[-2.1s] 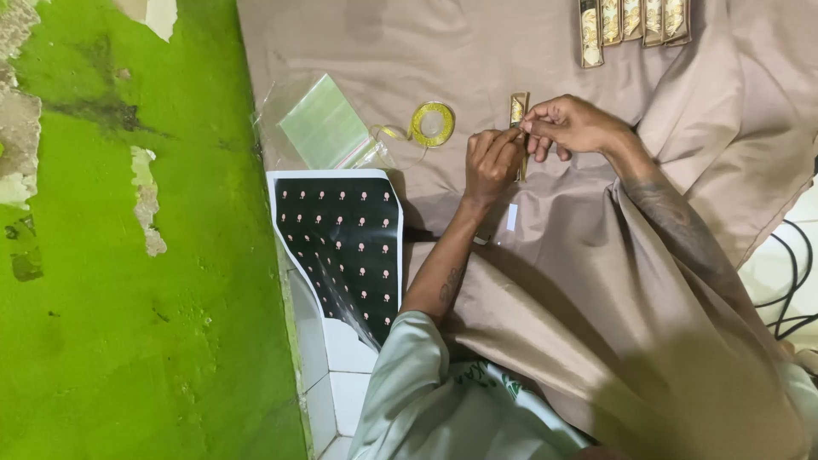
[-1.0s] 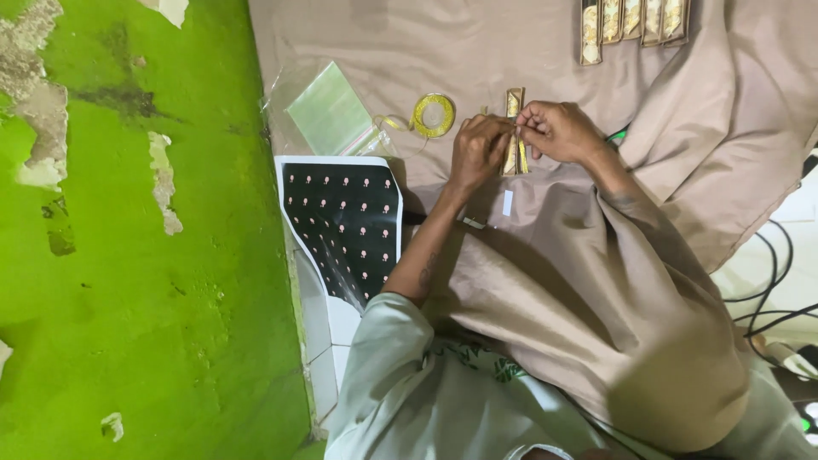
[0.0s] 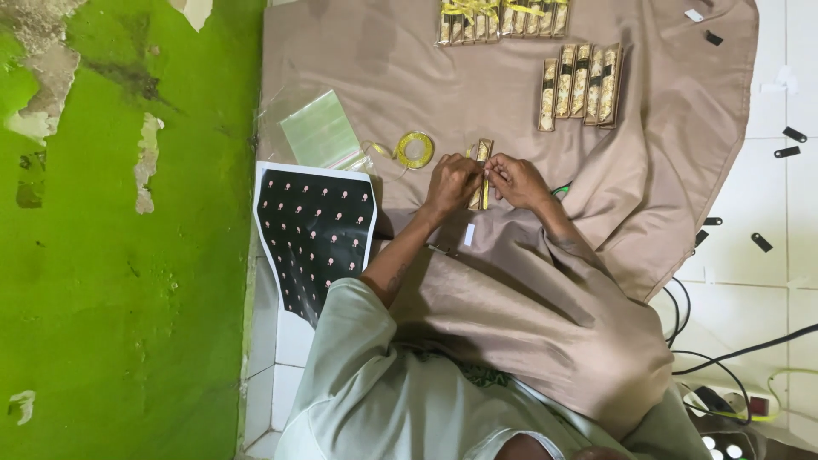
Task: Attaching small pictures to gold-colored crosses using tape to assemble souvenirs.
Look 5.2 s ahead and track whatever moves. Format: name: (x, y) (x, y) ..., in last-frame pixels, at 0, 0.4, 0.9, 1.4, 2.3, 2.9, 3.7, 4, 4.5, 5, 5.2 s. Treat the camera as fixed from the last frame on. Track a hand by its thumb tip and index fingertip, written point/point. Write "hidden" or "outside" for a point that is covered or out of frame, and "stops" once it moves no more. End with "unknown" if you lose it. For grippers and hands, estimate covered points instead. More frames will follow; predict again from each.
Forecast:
short piece of gold ribbon: (486, 183) (487, 183) (487, 183) (487, 185) (486, 169) (488, 164) (486, 167) (481, 164) (472, 157) stops

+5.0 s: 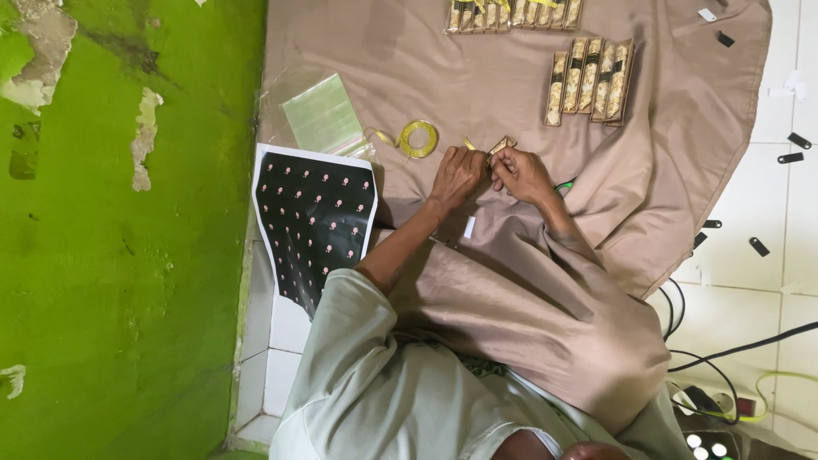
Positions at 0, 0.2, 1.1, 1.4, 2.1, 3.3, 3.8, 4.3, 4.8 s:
short piece of gold ribbon: (473, 147) (473, 148) (488, 167) (486, 169) (495, 162) (496, 167) (492, 166) (494, 166) (500, 163)
left hand: (481, 155)/(479, 162) (477, 158)/(478, 164) (475, 165)/(476, 167) (490, 183)/(482, 169) (483, 170)/(488, 149) (485, 171)/(483, 171) (487, 169)/(483, 169) (489, 171)/(481, 172) (494, 169)/(496, 164)
right hand: (497, 164)/(493, 166) (498, 164)/(493, 167) (515, 153)/(506, 147) (512, 159)/(524, 135) (494, 181)/(501, 163) (509, 164)/(505, 166) (505, 163)/(504, 163) (507, 162)/(504, 163) (514, 161)/(510, 156)

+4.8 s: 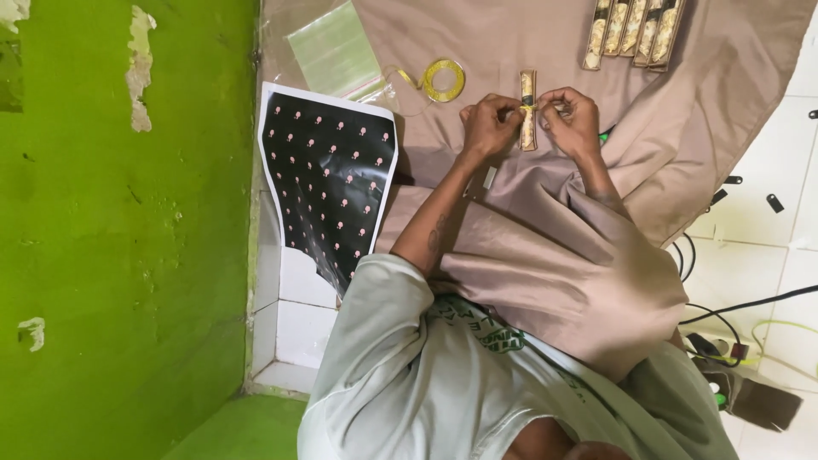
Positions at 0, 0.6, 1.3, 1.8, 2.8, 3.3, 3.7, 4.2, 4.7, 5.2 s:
left hand: (521, 115)/(523, 109) (530, 114)/(529, 109) (518, 126)/(515, 121) (529, 113)/(526, 115) (534, 115)/(532, 112) (534, 113)/(530, 117) (527, 116)/(526, 123) (534, 120)/(523, 129) (541, 122)/(524, 128) (541, 123)/(524, 129)
right hand: (544, 107)/(540, 101) (540, 111)/(539, 104) (547, 115)/(553, 121) (544, 114)/(545, 111) (544, 115)/(542, 112) (544, 109)/(546, 108) (555, 108)/(555, 108) (546, 109)/(547, 114) (552, 113)/(551, 106) (558, 110)/(554, 112)

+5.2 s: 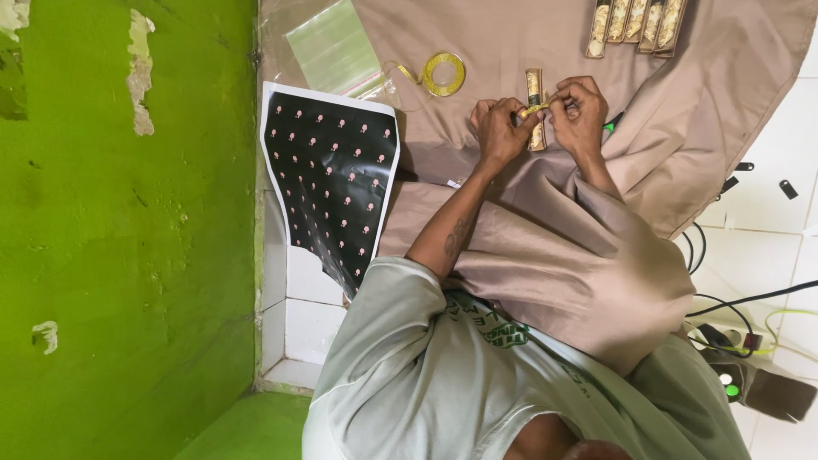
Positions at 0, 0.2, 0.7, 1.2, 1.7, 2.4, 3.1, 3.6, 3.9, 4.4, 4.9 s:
gold wrapped souvenir stick with black band: (536, 110) (536, 110) (537, 110) (537, 110) (542, 102) (546, 108) (546, 108) (545, 108) (548, 107) (545, 83) (543, 48)
short piece of gold ribbon: (536, 109) (536, 109) (541, 105) (541, 107) (549, 99) (547, 102) (549, 102) (552, 105) (555, 101) (548, 84) (544, 44)
gold wrapped souvenir stick with black band: (668, 24) (668, 24) (668, 24) (668, 24) (668, 24) (668, 24) (668, 24) (668, 24) (668, 24) (668, 24) outside
left hand: (542, 115)/(525, 122) (544, 115)/(523, 124) (531, 114)/(524, 125) (530, 117)/(521, 127) (542, 97)/(524, 85) (543, 100)/(540, 82) (545, 108)/(540, 80) (543, 106)/(530, 69) (556, 106)/(522, 67) (563, 122)/(537, 80) (538, 70)/(519, 31)
right hand: (559, 101)/(555, 103) (559, 99)/(555, 101) (562, 99)/(560, 103) (560, 99)/(559, 104) (541, 130)/(550, 115) (550, 109)/(553, 101) (544, 125)/(557, 118) (545, 127)/(549, 119) (554, 131)/(555, 122) (657, 62)/(657, 42) (661, 22)/(684, 10)

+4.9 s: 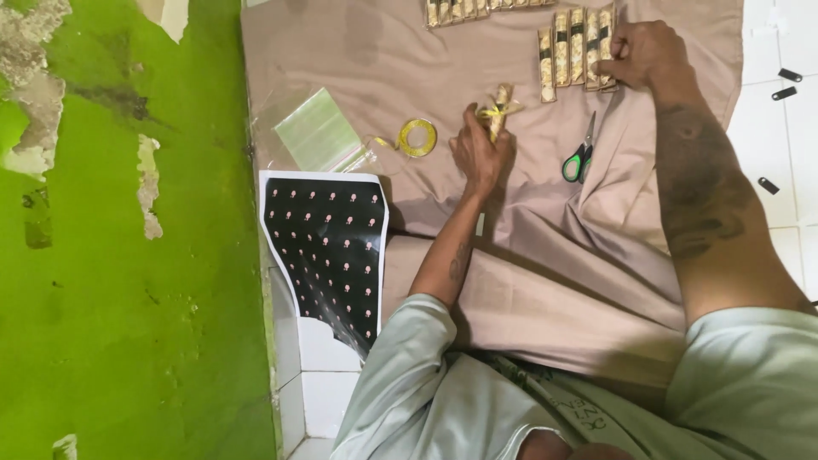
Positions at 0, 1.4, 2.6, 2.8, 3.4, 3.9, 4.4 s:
gold wrapped souvenir stick with black band: (498, 114) (459, 79) (449, 88) stops
short piece of gold ribbon: (497, 112) (460, 73) (447, 75) (447, 75) (447, 75) (447, 75) hidden
gold wrapped souvenir stick with black band: (606, 46) (576, 34) (506, 148) stops
left hand: (500, 132)/(476, 102) (457, 110)/(448, 102) (495, 153)/(491, 136) (494, 150)/(491, 136) (502, 152)/(494, 134) (502, 154)/(496, 141) (499, 156)/(493, 143)
right hand: (600, 71)/(617, 59) (583, 60)/(596, 46) (525, 137)/(526, 140) (525, 133)/(528, 139) (535, 128)/(530, 131) (556, 103)/(552, 90) (547, 145)/(542, 139)

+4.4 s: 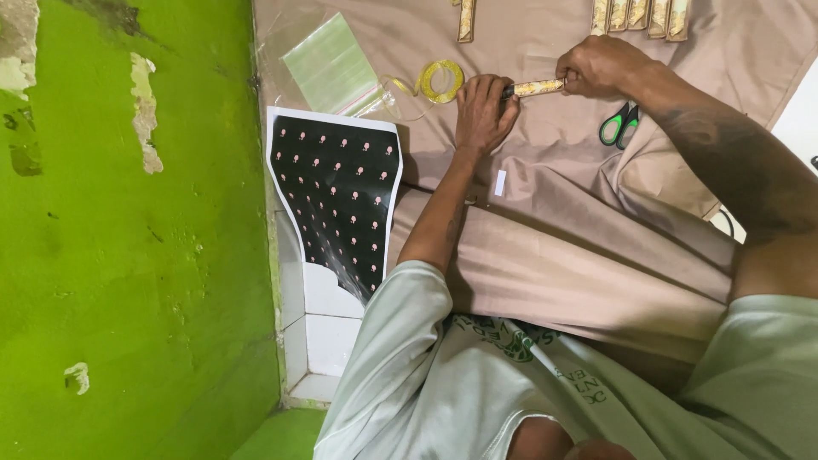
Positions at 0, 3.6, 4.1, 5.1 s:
gold wrapped souvenir stick with black band: (524, 89) (463, 151) stops
black sticker sheet with small pictures: (336, 189) (336, 189) (316, 202) (347, 183)
left hand: (515, 99)/(510, 83) (307, 308)/(315, 315) (315, 291)/(289, 297) (357, 297)/(349, 287)
right hand: (570, 89)/(565, 81) (610, 317)/(641, 298) (453, 314)/(455, 301) (372, 310)/(360, 307)

